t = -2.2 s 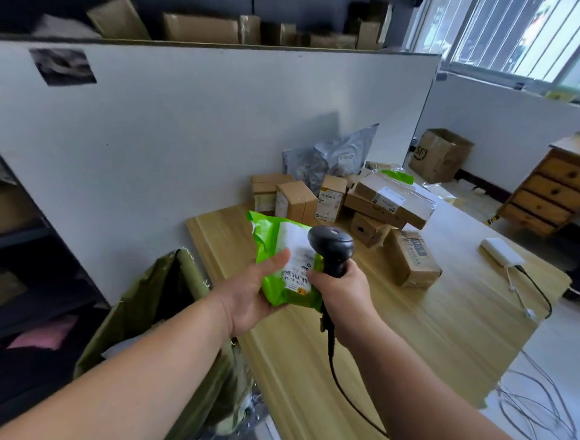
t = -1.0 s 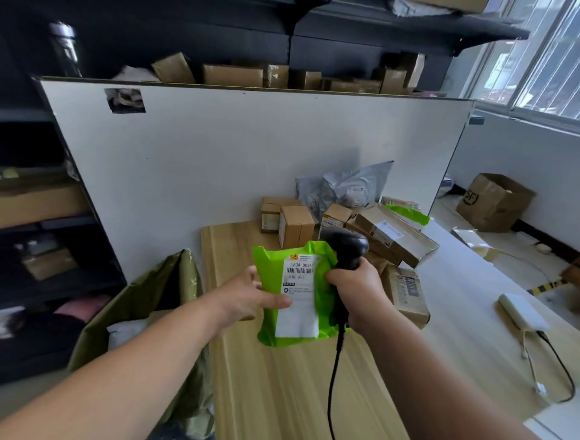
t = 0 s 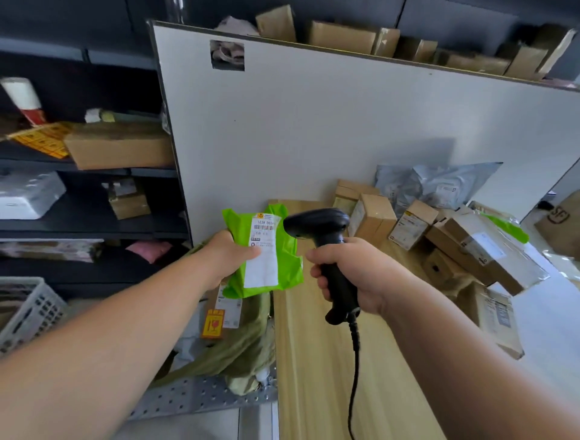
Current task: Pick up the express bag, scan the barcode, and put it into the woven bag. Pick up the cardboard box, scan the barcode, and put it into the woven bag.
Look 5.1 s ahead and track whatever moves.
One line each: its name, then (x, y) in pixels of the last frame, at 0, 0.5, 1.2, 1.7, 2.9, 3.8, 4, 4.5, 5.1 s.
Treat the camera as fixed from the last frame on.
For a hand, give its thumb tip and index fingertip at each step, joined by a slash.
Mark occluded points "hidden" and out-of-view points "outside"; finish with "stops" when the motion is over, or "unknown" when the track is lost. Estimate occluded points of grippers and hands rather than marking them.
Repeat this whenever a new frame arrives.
green express bag: (262, 252) (199, 278) (188, 313) (181, 317) hidden hidden (204, 307) stops
black barcode scanner: (322, 228) (250, 250) (207, 279) (210, 268) (524, 316) (546, 343) (515, 331) (466, 297) (456, 276)
long printed cardboard box: (492, 320) (492, 320) (492, 320) (492, 320) (492, 320) (479, 328) (449, 331) (400, 285) (407, 279)
left hand: (259, 251)/(259, 243) (194, 272)/(182, 263) (178, 300)/(171, 304) (188, 286)/(174, 267) (463, 314)/(451, 276) (516, 344)/(458, 319) (480, 338)/(434, 327) (394, 282)/(397, 296) (419, 297)/(401, 300)
right hand: (305, 259)/(310, 261) (240, 272)/(246, 272) (198, 298)/(203, 296) (201, 286)/(206, 285) (504, 333)/(511, 327) (519, 350)/(522, 350) (490, 344)/(492, 344) (440, 308)/(444, 307) (429, 288)/(427, 288)

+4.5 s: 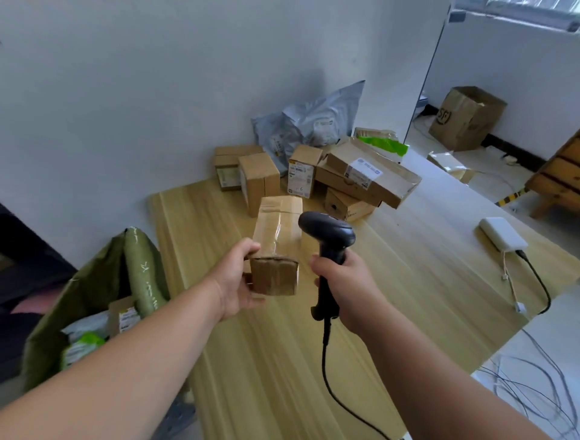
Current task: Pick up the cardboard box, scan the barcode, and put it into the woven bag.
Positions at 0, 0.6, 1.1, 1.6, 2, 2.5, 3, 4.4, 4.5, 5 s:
black barcode scanner: (329, 235) (311, 218) (321, 198) (302, 189) (185, 223) (102, 270) (90, 304) (134, 285) (158, 274) (330, 215)
long printed cardboard box: (275, 245) (270, 239) (255, 227) (237, 227) (90, 254) (82, 331) (100, 369) (72, 412) stops
left hand: (262, 246)/(272, 259) (281, 255)/(273, 263) (250, 275)/(244, 253) (240, 275)/(224, 255) (104, 302)/(87, 288) (60, 363)/(50, 338) (60, 406)/(80, 363) (103, 338)/(97, 307) (131, 315)/(116, 284) (276, 234)/(261, 205)
right hand: (308, 256)/(313, 253) (286, 242)/(289, 241) (308, 229)/(308, 227) (293, 220)/(296, 220) (181, 257)/(185, 254) (101, 300)/(106, 296) (92, 330)/(95, 326) (133, 316)/(138, 310) (155, 303)/(160, 299) (322, 241)/(325, 236)

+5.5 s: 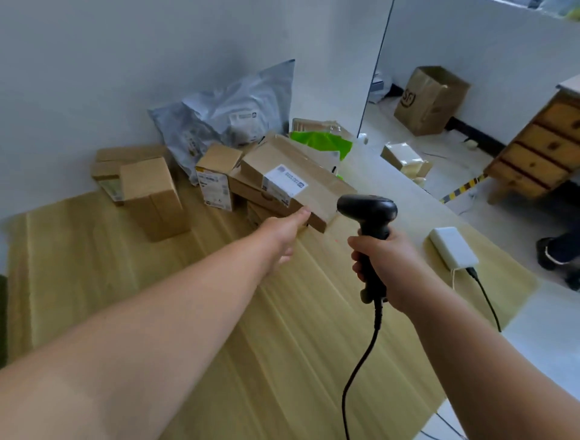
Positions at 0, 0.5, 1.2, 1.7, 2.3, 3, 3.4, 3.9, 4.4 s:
black barcode scanner: (370, 212) (389, 204) (286, 222) (132, 301) outside outside outside outside outside
flat narrow cardboard box: (295, 181) (295, 183) (189, 238) (95, 270) outside outside outside outside outside
left hand: (311, 205)/(291, 222) (319, 217)/(314, 221) (47, 312)/(35, 280) outside outside outside outside outside outside
right hand: (348, 241)/(353, 238) (366, 231)/(371, 229) (245, 228)/(262, 227) (61, 347)/(112, 308) outside outside outside outside outside

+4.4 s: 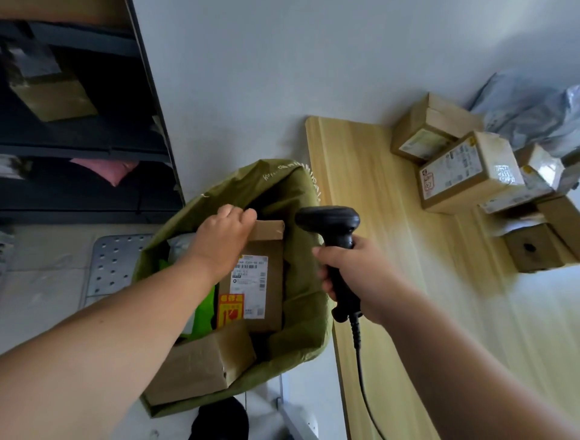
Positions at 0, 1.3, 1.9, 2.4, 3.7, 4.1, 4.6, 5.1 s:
black barcode scanner: (331, 223) (430, 233) outside outside outside outside outside outside
small cardboard box with red-circled label: (469, 172) (469, 172) (469, 172) (467, 176) outside outside outside outside
left hand: (231, 235)/(245, 222) (330, 231)/(322, 186) (536, 226)/(544, 172) (524, 183)/(480, 135) outside unknown
right hand: (312, 253)/(319, 254) (401, 262)/(404, 260) outside (577, 272)/(573, 270) outside outside outside outside

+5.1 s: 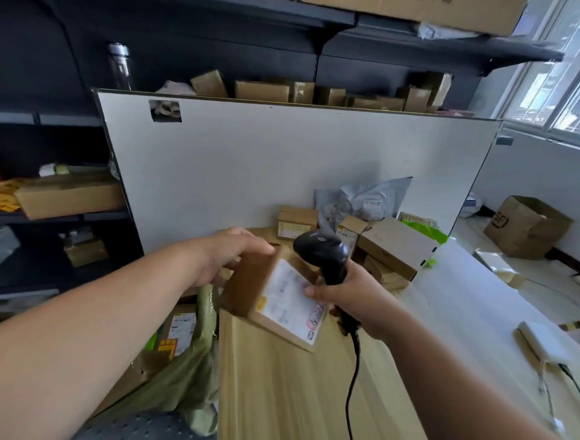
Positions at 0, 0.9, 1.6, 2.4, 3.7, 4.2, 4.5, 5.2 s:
black barcode scanner: (324, 253) (329, 289) (328, 266) (270, 257) (191, 273) (222, 257) (281, 252) (449, 267)
small cardboard box with red-circled label: (276, 296) (293, 316) (286, 296) (220, 290) (178, 310) (182, 315) stops
left hand: (270, 250)/(262, 241) (287, 297)/(275, 292) (288, 297)/(258, 261) (214, 257)/(204, 260) (150, 313)/(155, 319) (193, 268)/(189, 251) (239, 253)/(237, 232) (393, 269)/(384, 241)
right hand: (302, 294)/(310, 265) (311, 315)/(321, 303) (310, 292)/(315, 282) (261, 284)/(268, 284) (180, 292)/(186, 291) (210, 276)/(218, 273) (268, 273)/(275, 269) (432, 280)/(437, 279)

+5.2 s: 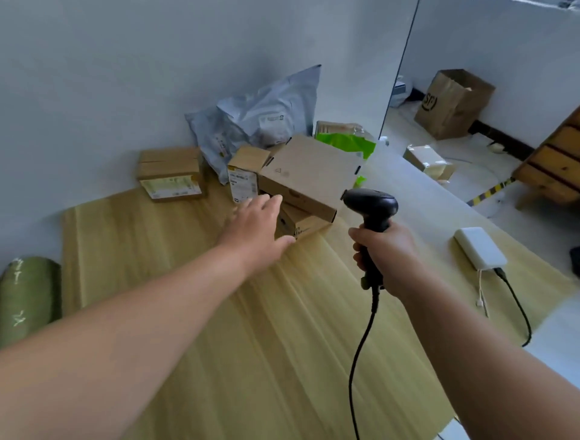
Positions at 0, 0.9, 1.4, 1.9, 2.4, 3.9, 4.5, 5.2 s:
black barcode scanner: (372, 207) (387, 202) (355, 186) (128, 275) outside outside outside outside
wide flat cardboard box with orange sticker: (311, 176) (307, 172) (260, 175) (133, 269) outside outside outside outside
left hand: (295, 231)/(278, 187) (332, 213)/(332, 173) (257, 164)/(230, 142) outside outside outside outside outside
right hand: (351, 232)/(358, 229) (367, 219)/(371, 220) (332, 216)/(337, 216) (104, 333)/(130, 323) outside outside outside outside

